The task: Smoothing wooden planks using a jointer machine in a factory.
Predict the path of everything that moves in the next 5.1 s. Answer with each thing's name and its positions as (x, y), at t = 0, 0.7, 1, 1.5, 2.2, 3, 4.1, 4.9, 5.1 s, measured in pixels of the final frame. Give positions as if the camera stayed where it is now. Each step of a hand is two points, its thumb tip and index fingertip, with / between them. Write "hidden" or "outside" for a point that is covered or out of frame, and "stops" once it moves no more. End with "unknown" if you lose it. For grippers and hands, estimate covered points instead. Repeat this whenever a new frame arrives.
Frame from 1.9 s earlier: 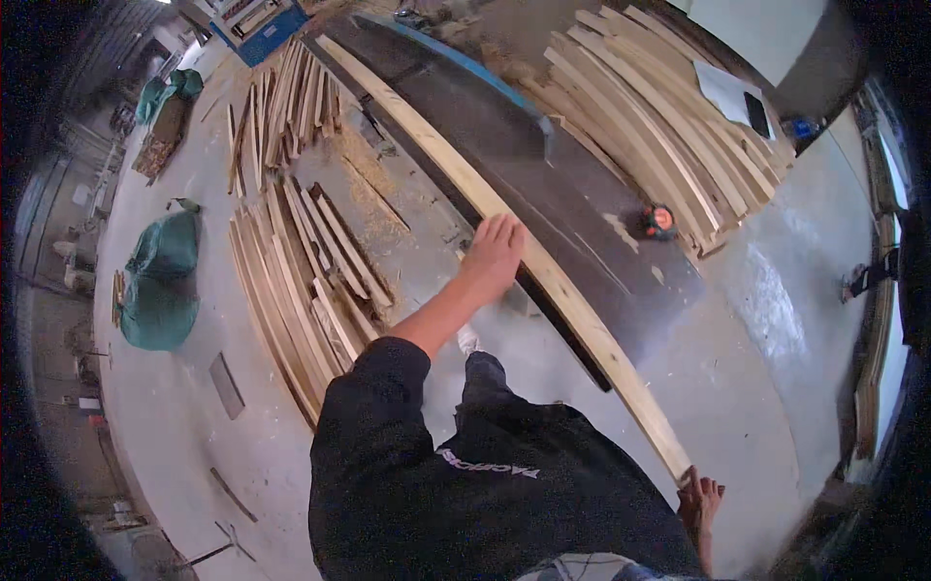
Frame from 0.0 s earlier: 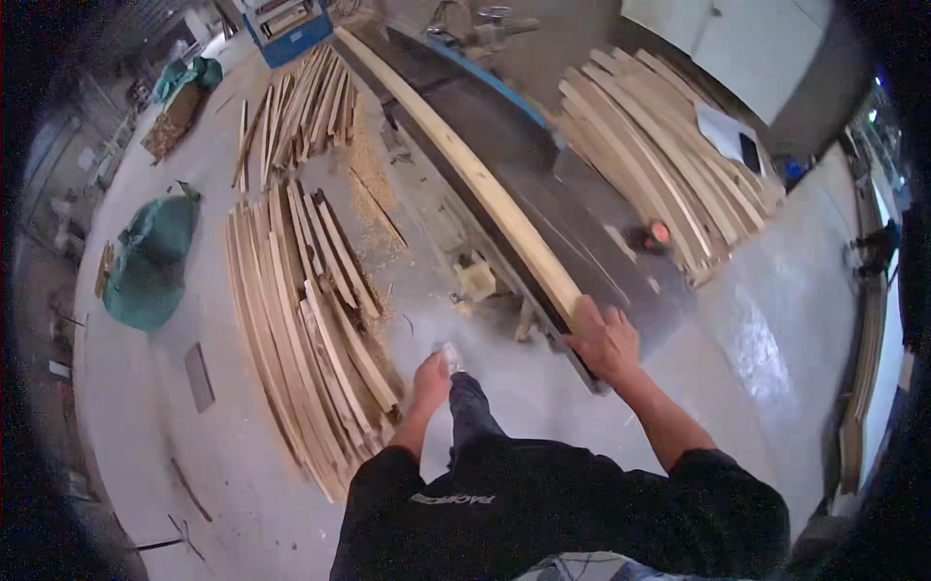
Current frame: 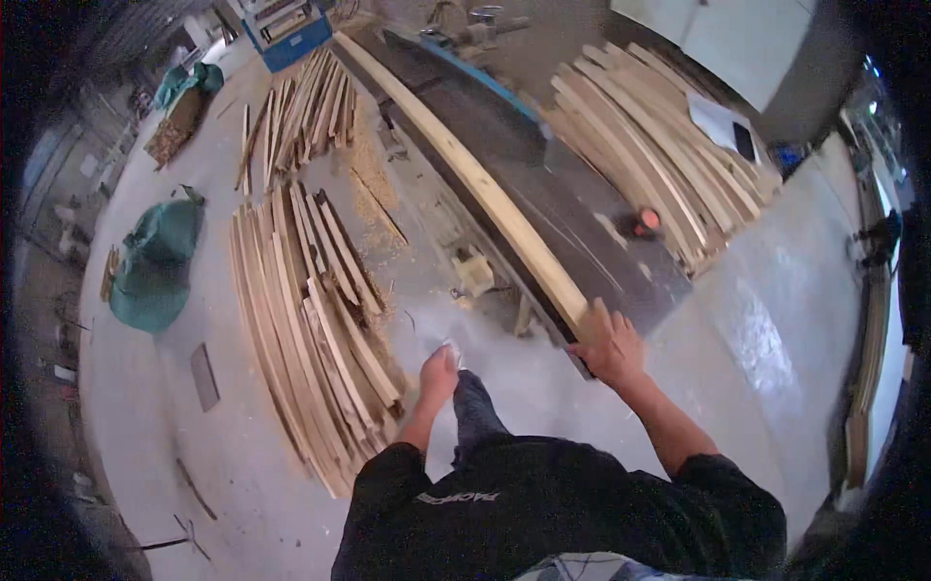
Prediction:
long pale wooden plank: (463, 160) (615, 367) (655, 430) (662, 446) (575, 327) (462, 178) (389, 96) (384, 84) (387, 79)
left hand: (452, 354)/(451, 348) (611, 362)/(593, 332) (669, 446)/(655, 419) (662, 447)/(654, 422) (553, 296)/(536, 267) (446, 174)/(436, 156) (376, 89)/(371, 82) (355, 299)/(355, 300) (346, 297)/(345, 296)
right hand: (582, 341)/(594, 306) (709, 562)/(719, 556) outside/(733, 575) outside/(732, 571) (685, 542)/(703, 516) (627, 433)/(634, 398) (474, 198)/(473, 180) (404, 104)/(407, 93) (396, 89)/(402, 82)

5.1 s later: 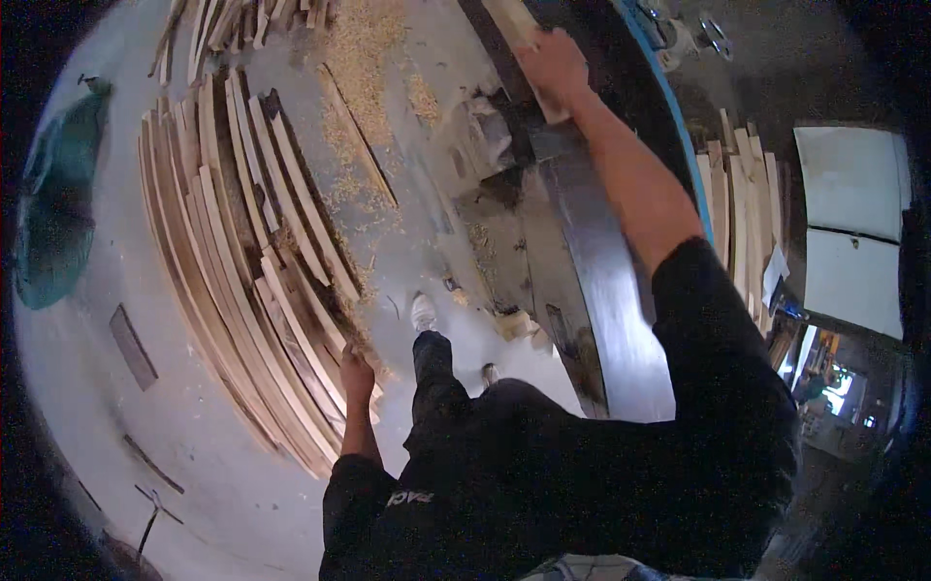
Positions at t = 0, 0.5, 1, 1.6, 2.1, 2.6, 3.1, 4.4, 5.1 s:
long pale wooden plank: (509, 17) outside (676, 393) outside outside outside (671, 374) (628, 501) (630, 515)
left hand: (359, 352)/(352, 343) (379, 390)/(371, 382) (428, 422)/(423, 418) (423, 456)/(417, 453) (423, 471)/(418, 468) (423, 474)/(422, 470) (447, 501)/(445, 501) (632, 499)/(636, 493) (627, 497)/(626, 489)
right hand: (523, 52)/(532, 38) (590, 197)/(582, 181) (635, 461)/(602, 471) outside unknown

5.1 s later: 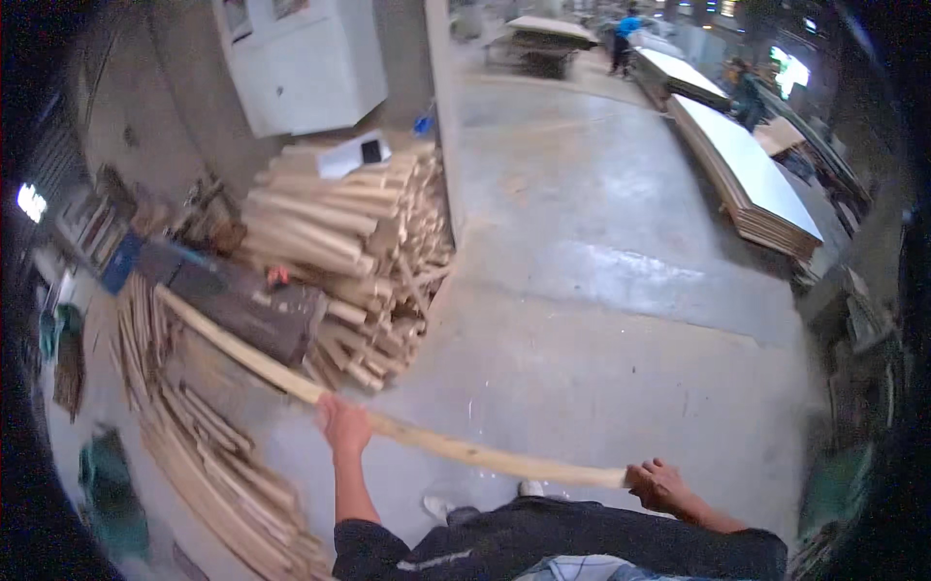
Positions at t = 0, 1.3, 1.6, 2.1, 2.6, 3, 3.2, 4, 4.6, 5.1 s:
long pale wooden plank: (381, 424) (235, 353) (211, 331) (190, 309) (167, 288) (161, 280) (154, 276) (135, 267) (143, 312) (94, 340)
left hand: (363, 409)/(334, 398) (230, 335)/(219, 329) (211, 321)/(201, 314) (192, 305)/(186, 300) (168, 307)/(165, 300) (210, 421)/(214, 421) (222, 442)/(226, 445) (186, 408)/(192, 411) (175, 336)/(184, 336) (88, 319)/(107, 313)
right hand: (637, 491)/(635, 465) (386, 455)/(371, 429) (333, 423)/(319, 402) (277, 386)/(267, 366) (227, 351)/(224, 340) (190, 312)/(188, 299) (182, 301)/(183, 291) (179, 297)/(188, 285) (176, 363)/(179, 354) (87, 375)/(92, 335)

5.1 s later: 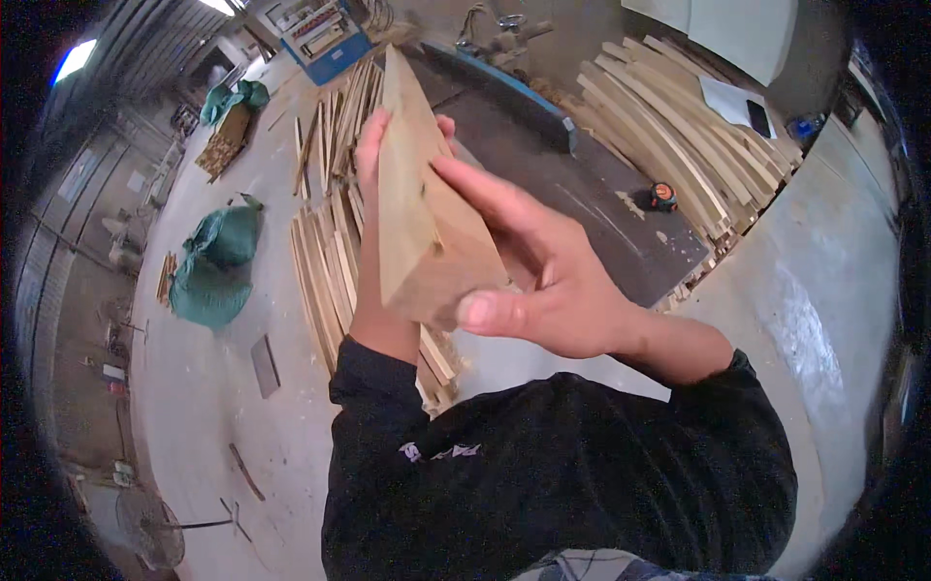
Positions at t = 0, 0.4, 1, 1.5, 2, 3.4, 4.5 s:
long pale wooden plank: (415, 167) (411, 157) (496, 148) (500, 150) (512, 170) (686, 407) (684, 392)
left hand: (376, 109)/(434, 116) (371, 99)/(439, 117) (540, 266)/(544, 280) (501, 315)/(504, 323) (530, 266)/(527, 264) (661, 354)/(633, 331) (650, 324)/(624, 298)
right hand: (462, 327)/(444, 167) (447, 295)/(437, 151) (607, 314)/(610, 276) (608, 321)/(612, 279) (628, 340)/(639, 326) (733, 558)/(745, 548) (732, 542)/(742, 534)

